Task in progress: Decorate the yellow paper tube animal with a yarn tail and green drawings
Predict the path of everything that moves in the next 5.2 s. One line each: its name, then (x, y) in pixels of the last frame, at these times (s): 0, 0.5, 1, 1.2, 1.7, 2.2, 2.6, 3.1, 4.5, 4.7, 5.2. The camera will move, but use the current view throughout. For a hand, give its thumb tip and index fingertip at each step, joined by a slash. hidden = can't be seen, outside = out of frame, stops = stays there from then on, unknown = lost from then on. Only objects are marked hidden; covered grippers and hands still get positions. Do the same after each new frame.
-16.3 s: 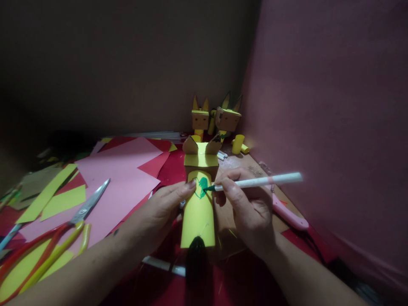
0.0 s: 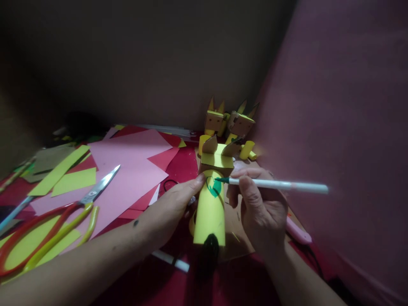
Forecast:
yellow paper tube animal: (212, 201) (206, 197) (206, 197) (206, 197) (201, 194) (212, 198) (214, 199) hidden (209, 201) stops
white marker with green tip: (271, 184) (276, 181) (203, 185) hidden (165, 139) (168, 153) (172, 159) (172, 160) (173, 161) (171, 159) (169, 158)
left hand: (206, 172)/(221, 189) (201, 164)/(197, 177) (235, 178)/(262, 185) (181, 110)/(201, 126) (190, 135)/(180, 145) (188, 147)/(183, 166) (197, 154)/(195, 173) (195, 156)/(193, 173) (197, 156)/(191, 176) (195, 155)/(189, 174) (196, 152)/(188, 170)
right hand: (240, 178)/(232, 184) (226, 181)/(231, 187) (237, 179)/(233, 185) (253, 168)/(249, 185) (218, 175)/(210, 178) (217, 174)/(206, 183) (222, 169)/(199, 188) unknown

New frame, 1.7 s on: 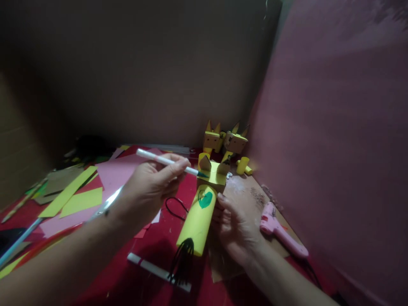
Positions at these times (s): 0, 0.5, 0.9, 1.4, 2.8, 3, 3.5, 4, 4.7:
yellow paper tube animal: (202, 210) (211, 213) (213, 214) hidden (209, 216) stops
white marker with green tip: (172, 164) (173, 175) (178, 180) (178, 180) (178, 182) (176, 180) stops
left hand: (192, 161)/(183, 168) (190, 169)/(186, 185) (198, 175)/(197, 191) (196, 176)/(194, 191) (198, 176)/(193, 193) (196, 176)/(191, 192) (197, 173)/(190, 188) (196, 174)/(191, 190) (193, 174)/(189, 190)
right hand: (216, 192)/(209, 194) (215, 190)/(205, 199) (219, 186)/(199, 204) unknown

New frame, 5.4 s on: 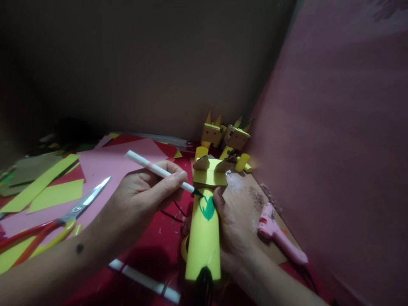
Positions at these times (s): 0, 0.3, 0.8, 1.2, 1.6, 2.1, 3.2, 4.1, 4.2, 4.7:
left hand: (188, 171)/(183, 189) (185, 171)/(181, 189) (187, 172)/(183, 190) (187, 171)/(181, 191) (188, 175)/(181, 197) (187, 173)/(181, 193) (190, 177)/(183, 198) (188, 177)/(181, 197) stops

